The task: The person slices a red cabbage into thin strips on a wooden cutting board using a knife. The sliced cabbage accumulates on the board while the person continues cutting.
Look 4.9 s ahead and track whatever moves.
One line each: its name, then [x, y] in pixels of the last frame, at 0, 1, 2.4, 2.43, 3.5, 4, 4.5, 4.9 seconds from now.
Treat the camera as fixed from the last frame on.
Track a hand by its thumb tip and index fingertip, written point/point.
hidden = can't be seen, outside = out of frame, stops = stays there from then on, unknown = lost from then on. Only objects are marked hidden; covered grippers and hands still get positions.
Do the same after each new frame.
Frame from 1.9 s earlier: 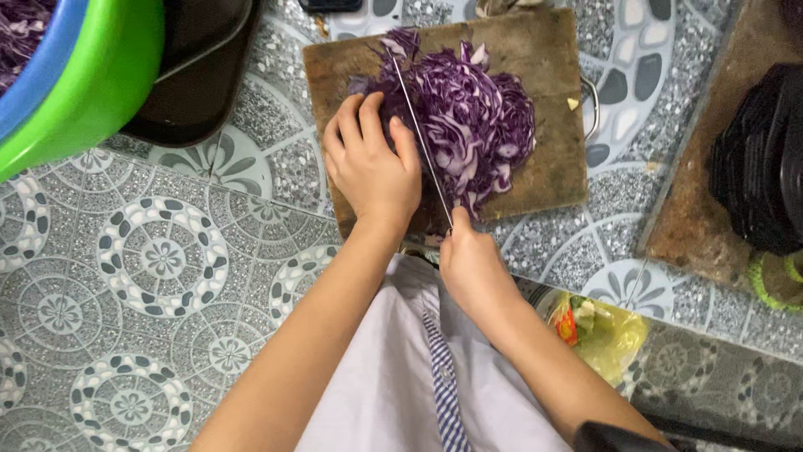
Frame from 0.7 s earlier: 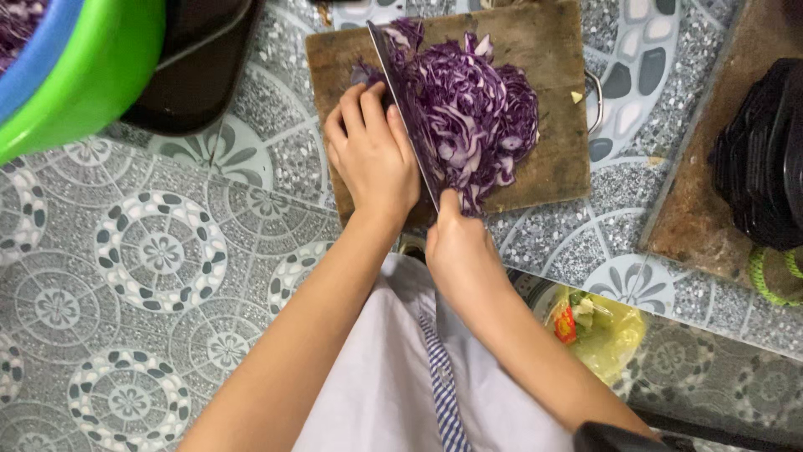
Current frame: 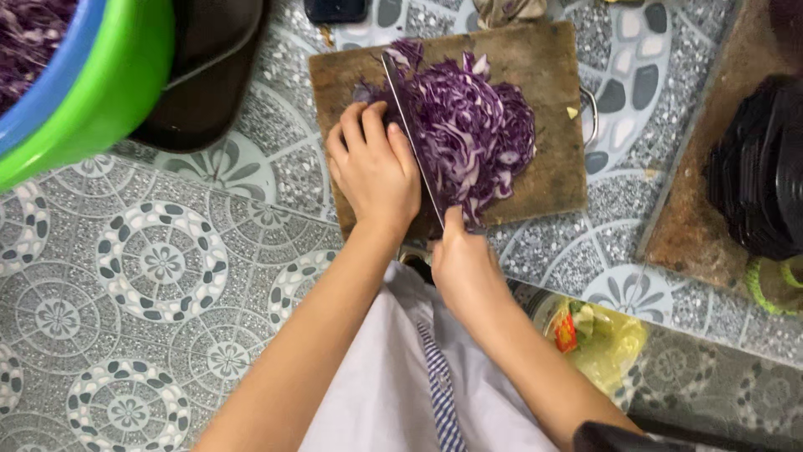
steel kitchen knife: [423, 163] [433, 140] [422, 169] [422, 170] [405, 136] [417, 160] [421, 172] [429, 142]
right hand: [439, 233]/[452, 206] [451, 208]/[453, 192] [437, 236]/[447, 221] [437, 237]/[446, 222] [430, 207]/[434, 194] [434, 217]/[440, 203] [439, 227]/[443, 213] [435, 200]/[439, 192]

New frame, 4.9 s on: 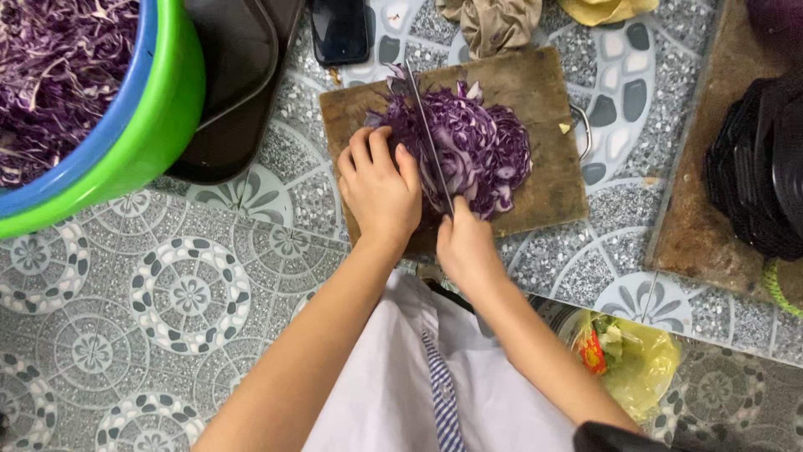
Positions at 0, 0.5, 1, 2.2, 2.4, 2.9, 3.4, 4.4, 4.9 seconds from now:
steel kitchen knife: [435, 166] [426, 187] [428, 194] [425, 168] [427, 177] [433, 195] [427, 163] [456, 167] [431, 170]
right hand: [444, 220]/[448, 212] [442, 245]/[447, 238] [445, 257]/[453, 239] [445, 232]/[455, 211] [446, 236]/[456, 216] [450, 247]/[460, 224] [445, 225]/[452, 208] [461, 200]/[472, 192] [445, 226]/[456, 221]

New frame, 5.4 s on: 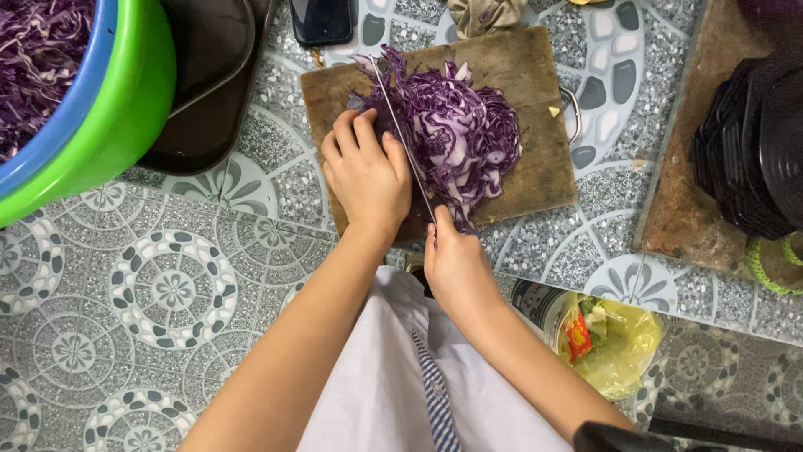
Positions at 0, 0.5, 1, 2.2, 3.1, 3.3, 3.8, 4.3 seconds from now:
steel kitchen knife: [413, 167] [416, 171] [413, 166] [429, 180] [431, 179] [421, 153] [427, 164] [442, 161]
left hand: [388, 136]/[371, 114] [388, 137]/[373, 115] [390, 140]/[374, 116] [399, 139]/[378, 115] [403, 142]/[380, 118] stops
right hand: [429, 228]/[435, 218] [432, 235]/[441, 207] [434, 233]/[442, 207] [445, 234]/[463, 209] [455, 234]/[468, 214] [451, 210]/[458, 197] [451, 223]/[459, 206] [451, 204]/[456, 195]

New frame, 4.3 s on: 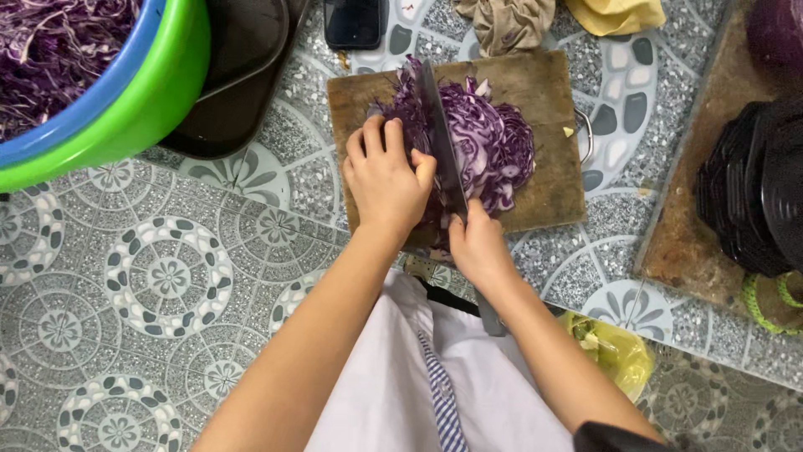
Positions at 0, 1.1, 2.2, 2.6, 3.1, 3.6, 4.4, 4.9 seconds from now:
steel kitchen knife: [450, 172] [421, 152] [434, 168] [447, 184] [438, 184] [425, 183] [425, 177] [420, 165]
right hand: [456, 215]/[461, 207] [436, 225]/[447, 208] [451, 218]/[449, 239] [461, 228]/[454, 240] [455, 220]/[439, 222] [437, 231]/[432, 206] [439, 223]/[432, 196] [431, 205]/[428, 181]

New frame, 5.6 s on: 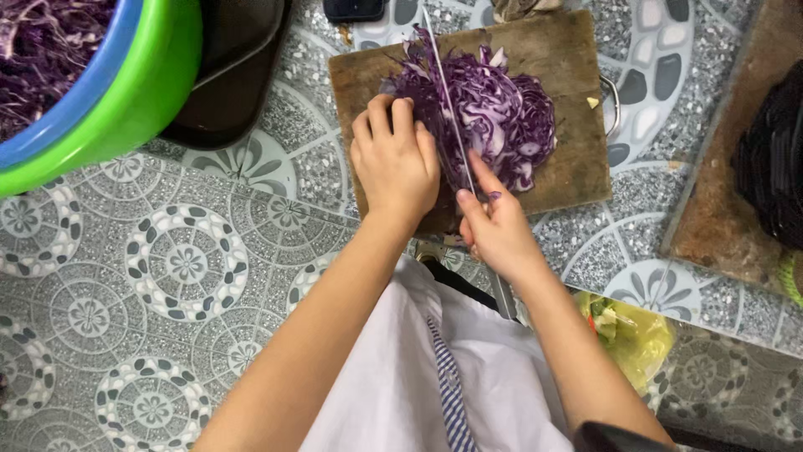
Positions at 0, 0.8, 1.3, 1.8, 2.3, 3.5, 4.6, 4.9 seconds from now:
steel kitchen knife: [463, 151] [450, 170] [451, 170] [439, 149] [447, 165] [449, 152] [438, 145] [446, 169]
right hand: [459, 197]/[470, 154] [462, 208]/[452, 180] [462, 204]/[452, 178] [451, 184]/[445, 160] [455, 189]/[447, 168] [462, 175]/[452, 177] [450, 184]/[443, 160] [456, 200]/[448, 175]

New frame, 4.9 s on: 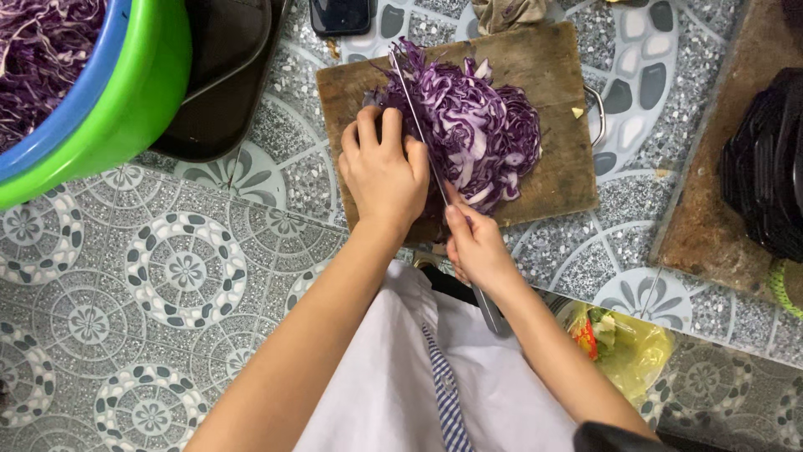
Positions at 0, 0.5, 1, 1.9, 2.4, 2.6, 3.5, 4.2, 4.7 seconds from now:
steel kitchen knife: [438, 177] [431, 159] [443, 180] [444, 186] [446, 186] [449, 189] [421, 167] [426, 164] [428, 165]
right hand: [447, 208]/[441, 183] [443, 191]/[438, 166] [456, 214]/[446, 190] [457, 225]/[445, 214] [450, 207]/[444, 182] [459, 227]/[450, 199] [437, 218]/[433, 187] [434, 203]/[430, 176] [439, 197]/[435, 171]

